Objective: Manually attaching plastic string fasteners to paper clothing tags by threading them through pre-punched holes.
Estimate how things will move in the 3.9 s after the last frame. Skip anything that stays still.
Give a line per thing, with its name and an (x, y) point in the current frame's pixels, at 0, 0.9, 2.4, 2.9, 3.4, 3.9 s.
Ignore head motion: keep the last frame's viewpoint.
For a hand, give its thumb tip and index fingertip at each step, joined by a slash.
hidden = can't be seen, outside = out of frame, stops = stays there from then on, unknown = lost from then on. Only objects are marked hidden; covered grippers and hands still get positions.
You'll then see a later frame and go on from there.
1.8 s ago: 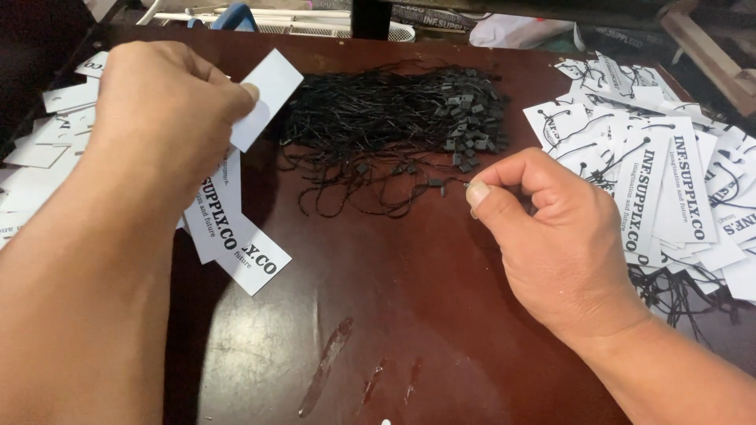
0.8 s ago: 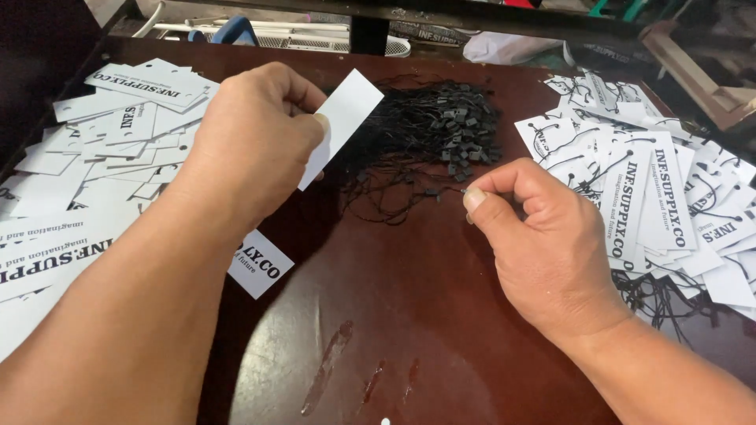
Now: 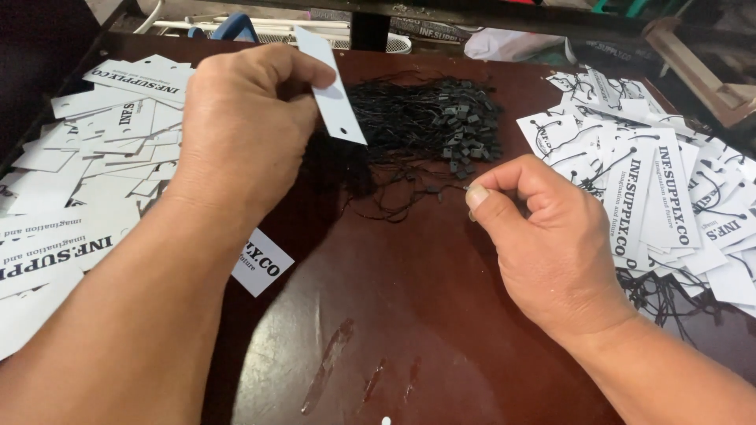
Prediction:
white paper clothing tag: (330, 89) (465, 151) (480, 252) (508, 251) (505, 252) (494, 249)
black string fastener: (465, 190) (482, 198) (484, 188) (478, 182) (474, 180) (466, 175)
left hand: (295, 107)/(330, 85) (430, 169)/(440, 160) (455, 188)/(469, 197) (459, 183)/(464, 199) (450, 178)/(454, 198) (453, 170)/(439, 187)
right hand: (480, 195)/(477, 207) (499, 183)/(492, 190) (482, 187)/(471, 197) (488, 195)/(466, 199) (489, 201)/(464, 202) (508, 199)/(455, 196)

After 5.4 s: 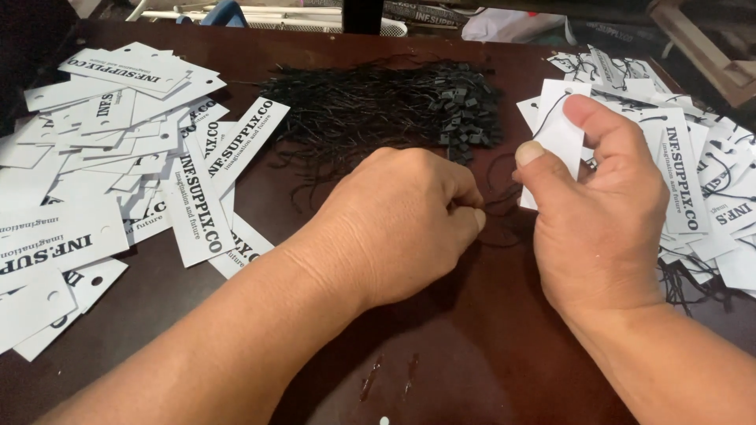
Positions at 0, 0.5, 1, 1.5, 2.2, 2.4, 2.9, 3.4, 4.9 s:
white paper clothing tag: (555, 142) (659, 130) (676, 139) (644, 187) stops
black string fastener: (537, 132) (619, 129) (620, 150) (607, 158) stops
black string fastener: hidden hidden hidden hidden hidden hidden (410, 175) (405, 171) (410, 153)
left hand: (470, 213)/(470, 230) (408, 129)/(427, 139) (330, 96)/(355, 100) (347, 111)/(372, 110) (356, 115)/(378, 119) (361, 121)/(377, 120) (386, 179)/(378, 189) (378, 171)/(376, 180) (388, 155)/(375, 166)
right hand: (528, 152)/(570, 108) (657, 148)/(680, 104) (650, 134)/(676, 83) (461, 176)/(444, 145) (454, 178)/(441, 169) (492, 160)/(476, 149) (467, 180)/(446, 165) (486, 171)/(469, 165) (498, 160)/(480, 152)

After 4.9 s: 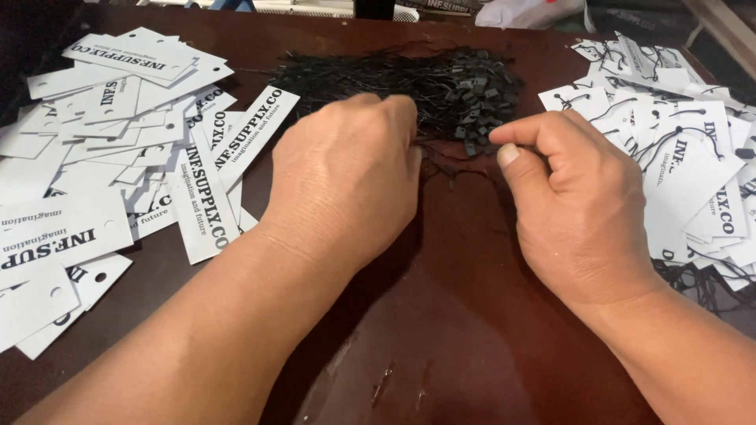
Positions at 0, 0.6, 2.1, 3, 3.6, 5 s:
white paper clothing tag: (255, 132) (255, 132) (255, 132) (255, 132) (255, 132) (212, 79)
black string fastener: (423, 145) (482, 154) (515, 135) (466, 157) (466, 170) (477, 157)
left hand: (400, 147)/(386, 159) (455, 160)/(455, 162) (381, 128)/(395, 135) (450, 161)/(477, 112) (379, 99)/(384, 94) (215, 46)/(196, 76)
right hand: (518, 154)/(498, 145) (523, 149)/(517, 131) (531, 143)/(520, 163) (475, 168)/(475, 155) (485, 172)/(485, 184) (494, 166)/(492, 176)

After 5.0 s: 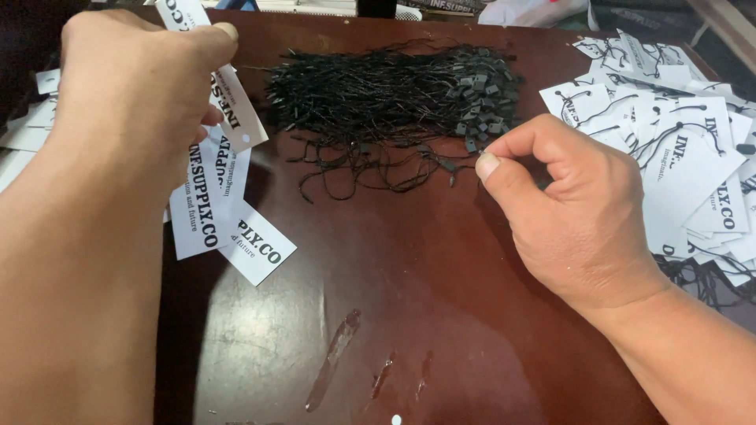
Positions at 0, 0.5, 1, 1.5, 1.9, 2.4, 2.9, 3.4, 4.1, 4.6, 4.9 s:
white paper clothing tag: (219, 77) (279, 91) (423, 121) (453, 138) (457, 167) (474, 146) (489, 152) (488, 165) (494, 156) (502, 151) (504, 150)
black string fastener: (480, 153) (481, 152) (495, 155) (525, 129) (520, 130) (506, 135) (509, 133) (508, 141) (505, 135) (515, 131) (527, 126)
left hand: (222, 44)/(203, 73) (260, 84)/(235, 75) (389, 92)/(359, 71) (411, 138)/(395, 122) (428, 186)/(458, 175) (453, 172)/(499, 148) (459, 185)/(525, 142) (460, 193)/(514, 151) (462, 196)/(518, 124) (483, 181)/(524, 150) (496, 178)/(531, 159)
right hand: (497, 162)/(494, 172) (497, 160)/(495, 171) (504, 159)/(495, 167) (538, 140)/(526, 152) (541, 135)/(528, 147) (512, 144)/(510, 155) (517, 140)/(515, 152) (513, 148)/(512, 165) (512, 144)/(504, 157) (517, 138)/(511, 158) (539, 134)/(529, 154)

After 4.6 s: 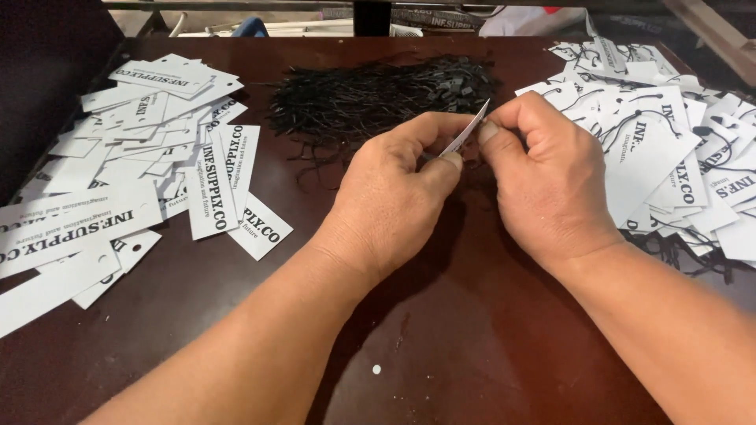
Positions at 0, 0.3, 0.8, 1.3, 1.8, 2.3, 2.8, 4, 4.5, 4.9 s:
white paper clothing tag: (463, 135) (470, 136) (449, 146) (444, 135) (453, 137) (447, 153) (453, 147) (469, 187) (473, 208) (515, 203)
black string fastener: (484, 123) (495, 118) (471, 129) (479, 134) (487, 123) (494, 117) (481, 128) (477, 125) (466, 136) (471, 137)
left hand: (450, 162)/(487, 135) (463, 160)/(496, 144) (424, 157)/(459, 127) (424, 156)/(468, 122) (439, 161)/(485, 135) (418, 165)/(475, 132) (429, 169)/(482, 144) (457, 128)/(483, 145) (439, 141)/(436, 159) (456, 149)/(449, 162)
right hand: (487, 128)/(483, 147) (506, 124)/(498, 142) (480, 132)/(486, 147) (486, 140)/(486, 151) (486, 129)/(494, 138) (505, 122)/(509, 130) (493, 131)/(494, 142) (483, 125)/(490, 138) (475, 141)/(474, 149) (482, 140)/(473, 151)

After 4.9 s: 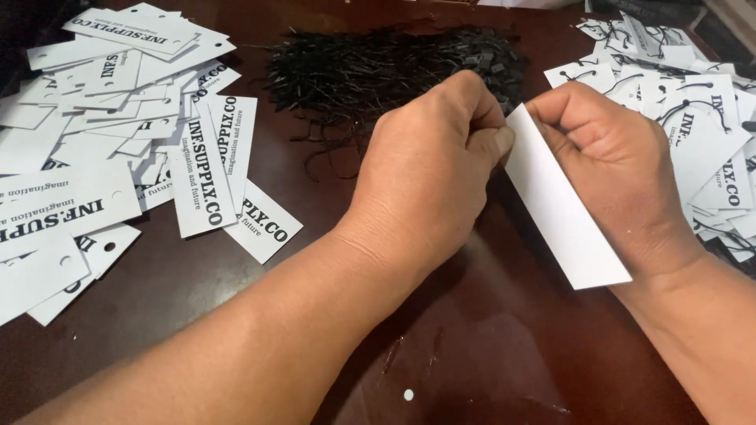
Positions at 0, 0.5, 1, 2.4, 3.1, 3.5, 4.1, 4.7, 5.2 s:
white paper clothing tag: (563, 201) (530, 193) (516, 186) (643, 79) (600, 108) (601, 99) (603, 85) stops
black string fastener: (515, 122) (496, 112) (482, 111) (614, 77) (571, 115) hidden hidden (575, 75) (575, 75)
left hand: (499, 136)/(491, 151) (482, 117)/(463, 143) (471, 112)/(464, 139) (523, 164)/(529, 179) (450, 117)/(483, 113) (391, 89)/(417, 77) (397, 89)/(424, 88) (409, 87)/(425, 87) (433, 153)/(416, 160)
right hand: (523, 125)/(511, 137) (500, 129)/(489, 132) (504, 161)/(482, 126) (610, 99)/(679, 43) (597, 115)/(703, 55) (547, 134)/(531, 102) (517, 147)/(504, 119) (502, 153)/(488, 122) (507, 156)/(505, 168)

